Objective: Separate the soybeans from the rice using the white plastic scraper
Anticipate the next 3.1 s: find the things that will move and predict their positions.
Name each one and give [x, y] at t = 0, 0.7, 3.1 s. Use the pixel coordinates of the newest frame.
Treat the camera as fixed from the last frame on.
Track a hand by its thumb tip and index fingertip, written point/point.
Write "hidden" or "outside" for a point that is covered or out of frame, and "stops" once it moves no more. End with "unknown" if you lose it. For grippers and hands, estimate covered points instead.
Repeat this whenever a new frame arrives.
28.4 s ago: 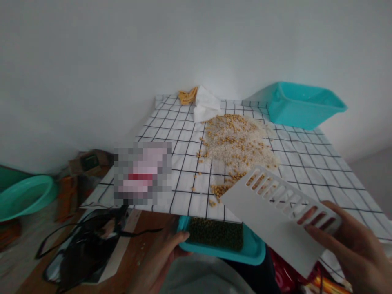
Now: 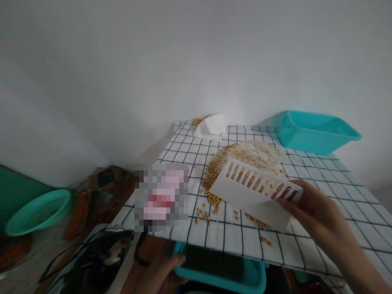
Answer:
white slotted plastic scraper: [255, 192] [246, 206] [362, 247]
pile of soybeans and rice: [246, 170] [248, 174] [244, 178]
right hand: [278, 199]/[278, 189] [268, 218]/[266, 212] outside

